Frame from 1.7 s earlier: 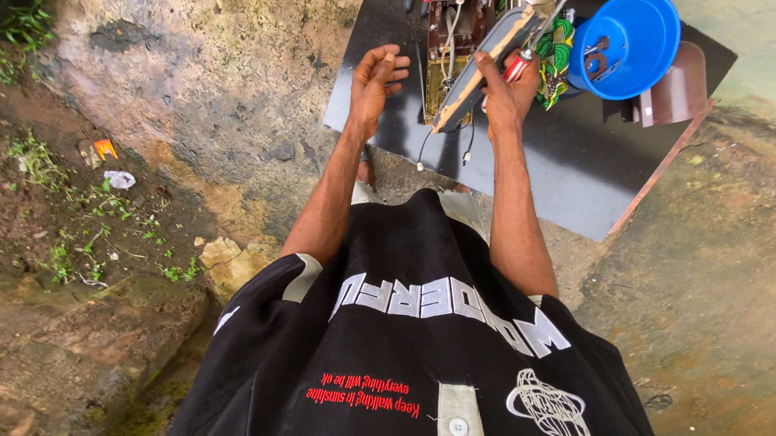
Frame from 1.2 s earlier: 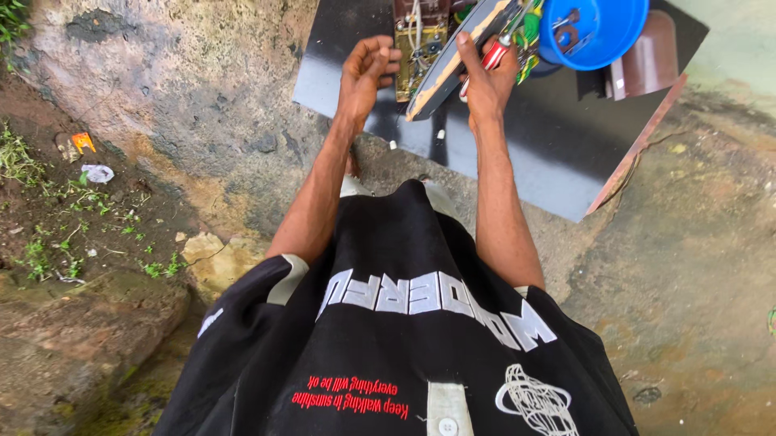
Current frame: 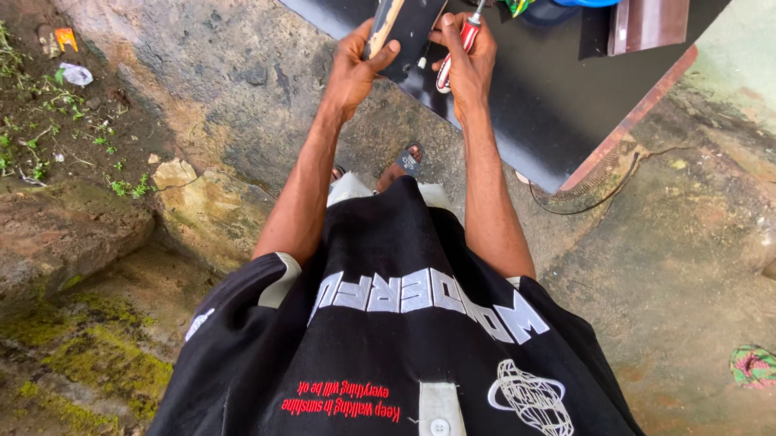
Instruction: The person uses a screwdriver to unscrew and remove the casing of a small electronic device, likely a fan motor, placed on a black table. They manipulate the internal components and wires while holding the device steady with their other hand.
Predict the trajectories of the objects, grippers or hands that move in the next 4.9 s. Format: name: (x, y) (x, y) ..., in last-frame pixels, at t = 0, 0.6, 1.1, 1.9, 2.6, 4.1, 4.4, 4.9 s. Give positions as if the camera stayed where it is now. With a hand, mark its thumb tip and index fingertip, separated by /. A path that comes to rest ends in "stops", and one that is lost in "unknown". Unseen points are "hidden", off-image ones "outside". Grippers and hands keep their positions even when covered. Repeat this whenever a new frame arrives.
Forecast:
black plastic cover panel: (403, 17) (457, 43) (495, 72) (492, 81) (481, 107) (591, 168) stops
screwdriver with red and white handle: (467, 36) (457, 80) (478, 86) (507, 96) (490, 127) (619, 161) (597, 160) (466, 116)
circuit board with brown housing and wires: outside outside outside outside outside outside outside (423, 71)
left hand: (399, 47)/(398, 23) (401, 63)/(418, 58) (385, 71)/(392, 68) (380, 91)/(381, 87) (439, 116)/(439, 92) (507, 116)/(490, 99) (445, 99)/(434, 88) (405, 79)/(403, 70)
right hand: (449, 21)/(449, 20) (447, 62)/(454, 42) (521, 79)/(485, 55) (452, 100)/(510, 83) (448, 121)/(508, 112) (600, 147)/(618, 145) (582, 147)/(581, 148) (445, 115)/(455, 99)

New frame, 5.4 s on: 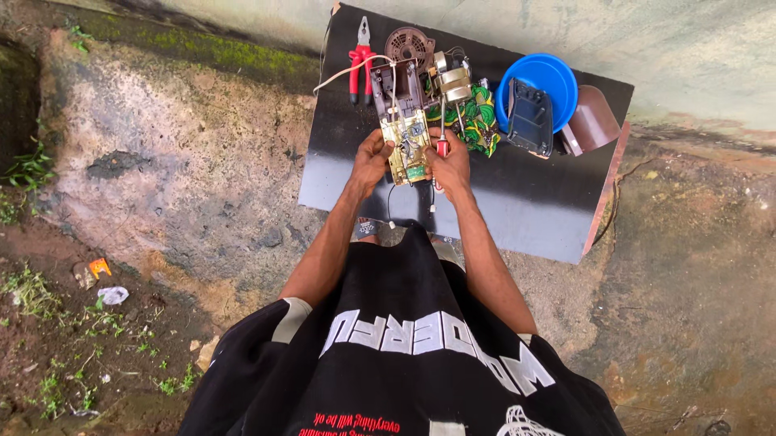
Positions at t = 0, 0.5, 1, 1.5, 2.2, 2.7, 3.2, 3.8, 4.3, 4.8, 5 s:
screwdriver with red and white handle: (443, 143) (443, 139) (447, 137) (446, 150) (435, 140) (441, 145) (443, 138) (427, 146) (422, 146) (415, 150) (414, 147)
circuit board with brown housing and wires: (403, 124) (400, 120) (398, 121) (400, 128) (411, 144) (408, 150) (411, 146) (409, 147) stops
left hand: (393, 142)/(397, 134) (396, 147)/(389, 120) (395, 144)/(385, 114) (394, 146)/(389, 121) (403, 144)/(392, 130) (404, 143)/(394, 127) (403, 143)/(396, 125) (400, 147)/(393, 119) stops
right hand: (424, 148)/(428, 133) (426, 145)/(430, 131) (431, 146)/(431, 136) (429, 154)/(431, 146) (436, 150)/(437, 134) (446, 146)/(448, 137) (449, 139)/(451, 133) (432, 145)/(437, 138) (424, 152)/(428, 138) (414, 152)/(422, 137) (408, 158)/(421, 138)

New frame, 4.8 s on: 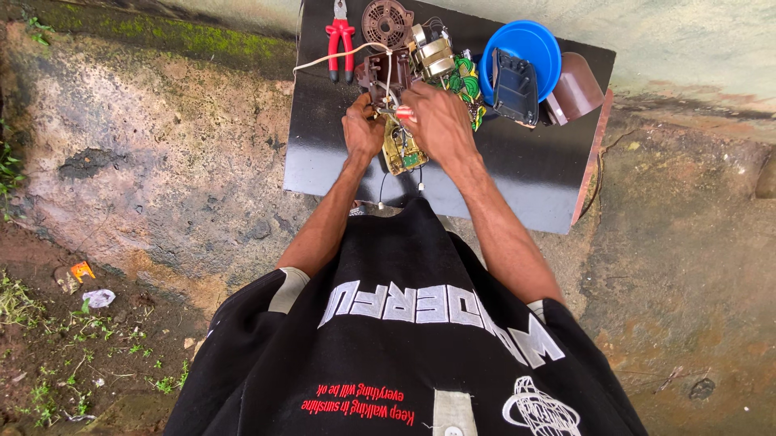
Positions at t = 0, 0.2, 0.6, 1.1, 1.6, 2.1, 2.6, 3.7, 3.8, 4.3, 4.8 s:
screwdriver with red and white handle: (403, 113) (401, 109) (400, 106) (401, 108) (406, 110) (406, 113) (410, 113) (414, 113) (414, 114) (410, 120) (420, 110)
left hand: (381, 117)/(375, 93) (382, 114)/(374, 91) (380, 112)/(372, 89) (382, 113)/(374, 91) (382, 113)/(377, 92) (383, 112)/(377, 91) (385, 112)/(377, 90) (377, 107)/(372, 98) (377, 108)/(371, 101) (377, 113)/(370, 105) (368, 102)/(361, 100)
right hand: (402, 114)/(409, 98) (396, 121)/(408, 99) (409, 114)/(404, 97) (401, 116)/(418, 91) (407, 116)/(419, 89) (405, 111)/(419, 87) (411, 113)/(422, 99) (420, 124)/(423, 110) (420, 125)/(423, 111) (416, 131)/(420, 114) (420, 119)/(425, 103)

